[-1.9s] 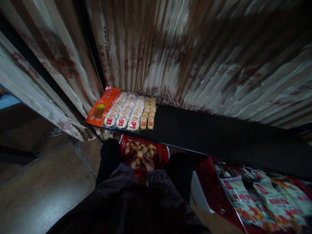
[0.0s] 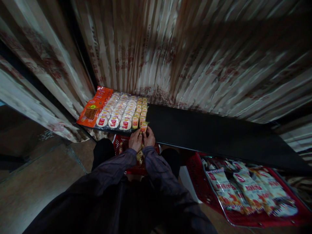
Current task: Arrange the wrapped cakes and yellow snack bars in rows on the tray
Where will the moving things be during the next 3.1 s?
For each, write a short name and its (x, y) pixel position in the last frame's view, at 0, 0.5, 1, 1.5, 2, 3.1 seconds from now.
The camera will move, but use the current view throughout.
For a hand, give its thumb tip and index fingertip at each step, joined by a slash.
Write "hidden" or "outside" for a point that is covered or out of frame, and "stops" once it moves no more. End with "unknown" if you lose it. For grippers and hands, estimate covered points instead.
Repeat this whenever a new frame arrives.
left hand: (140, 135)/(141, 130) (139, 136)/(141, 129) (141, 137)/(144, 129) (142, 133)/(143, 123) (142, 130)/(142, 121) (145, 128)/(144, 119)
right hand: (144, 132)/(146, 127) (144, 131)/(145, 126) (145, 129)/(146, 125) (151, 120)/(150, 119) (150, 118)/(150, 116) (153, 111)/(148, 110)

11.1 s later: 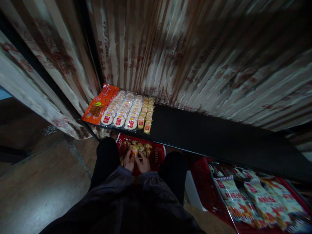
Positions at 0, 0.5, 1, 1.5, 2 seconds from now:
yellow wrapped snack bar: (135, 150) (137, 138) (139, 127) (140, 126) (141, 124)
left hand: (133, 155)/(133, 149) (136, 143)/(133, 139) (138, 135)/(137, 128) (138, 133)/(139, 127) (140, 133)/(141, 127)
right hand: (135, 156)/(135, 152) (138, 143)/(140, 139) (142, 135)/(141, 133) (143, 136)/(141, 131) (149, 126)/(153, 121)

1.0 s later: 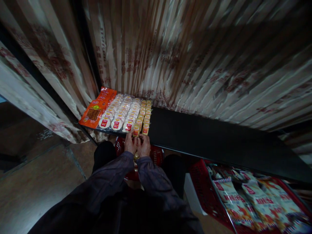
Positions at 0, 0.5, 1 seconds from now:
right hand: (140, 138)/(138, 136) (141, 139)/(139, 133) (147, 129)/(151, 123)

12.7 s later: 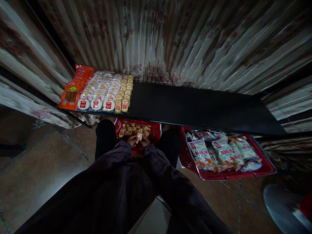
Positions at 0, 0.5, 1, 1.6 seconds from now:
yellow wrapped snack bar: (139, 137) (140, 134) (141, 132) (143, 116)
left hand: (138, 139)/(138, 137) (139, 138)/(138, 135) (143, 132)/(140, 131) (140, 119)/(141, 117)
right hand: (138, 138)/(139, 138) (142, 135)/(141, 136) (143, 133)/(142, 134) (142, 123)/(142, 120)

